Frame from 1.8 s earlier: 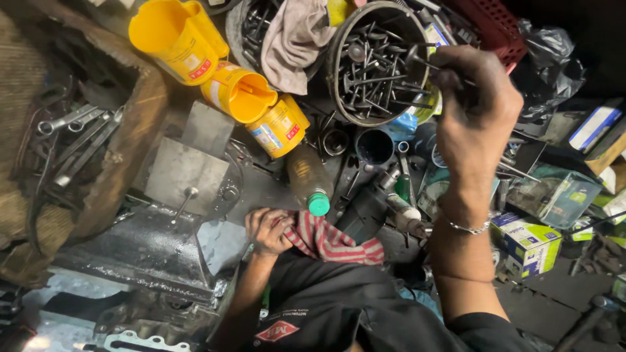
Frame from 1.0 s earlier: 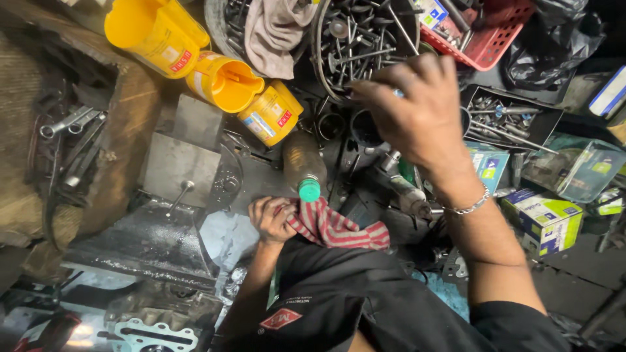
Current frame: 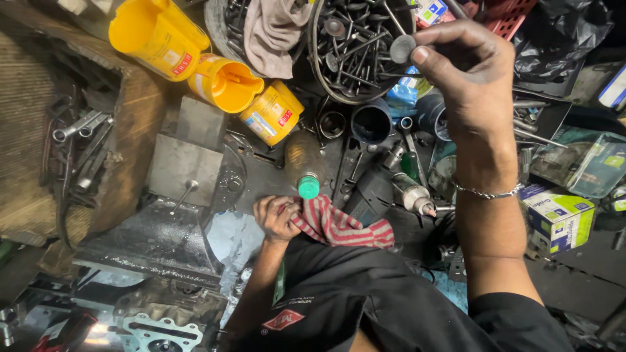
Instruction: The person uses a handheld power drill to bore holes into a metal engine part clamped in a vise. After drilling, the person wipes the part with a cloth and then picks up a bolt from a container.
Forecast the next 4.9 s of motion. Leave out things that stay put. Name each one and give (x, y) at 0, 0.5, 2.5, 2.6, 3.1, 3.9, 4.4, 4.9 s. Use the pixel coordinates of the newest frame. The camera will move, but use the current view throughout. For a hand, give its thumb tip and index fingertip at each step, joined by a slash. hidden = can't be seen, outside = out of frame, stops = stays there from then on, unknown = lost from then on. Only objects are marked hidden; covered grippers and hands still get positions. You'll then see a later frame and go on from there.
right hand: (415, 51)/(419, 36) (452, 35)/(455, 26) unknown

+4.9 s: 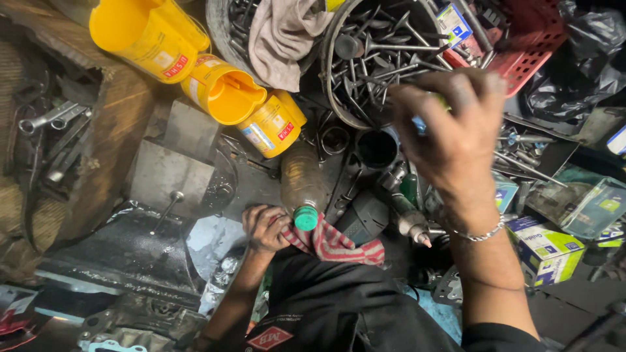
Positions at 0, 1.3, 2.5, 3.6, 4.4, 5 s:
right hand: (402, 106)/(401, 92) (394, 80)/(399, 61) (379, 112)/(392, 92) (380, 134)/(391, 121) (458, 86)/(460, 67) (367, 106)/(369, 103)

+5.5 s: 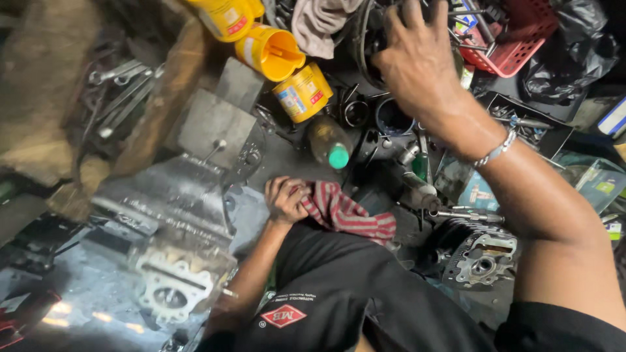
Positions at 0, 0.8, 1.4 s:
red and grey striped cloth: (342, 212) (346, 196) (347, 202)
steel engine valve: hidden (460, 53) (452, 217)
left hand: (305, 192)/(307, 190) (304, 177)/(307, 171) (310, 178)/(316, 161)
right hand: (384, 64)/(384, 69) (475, 57)/(484, 51) (434, 232)/(469, 210)

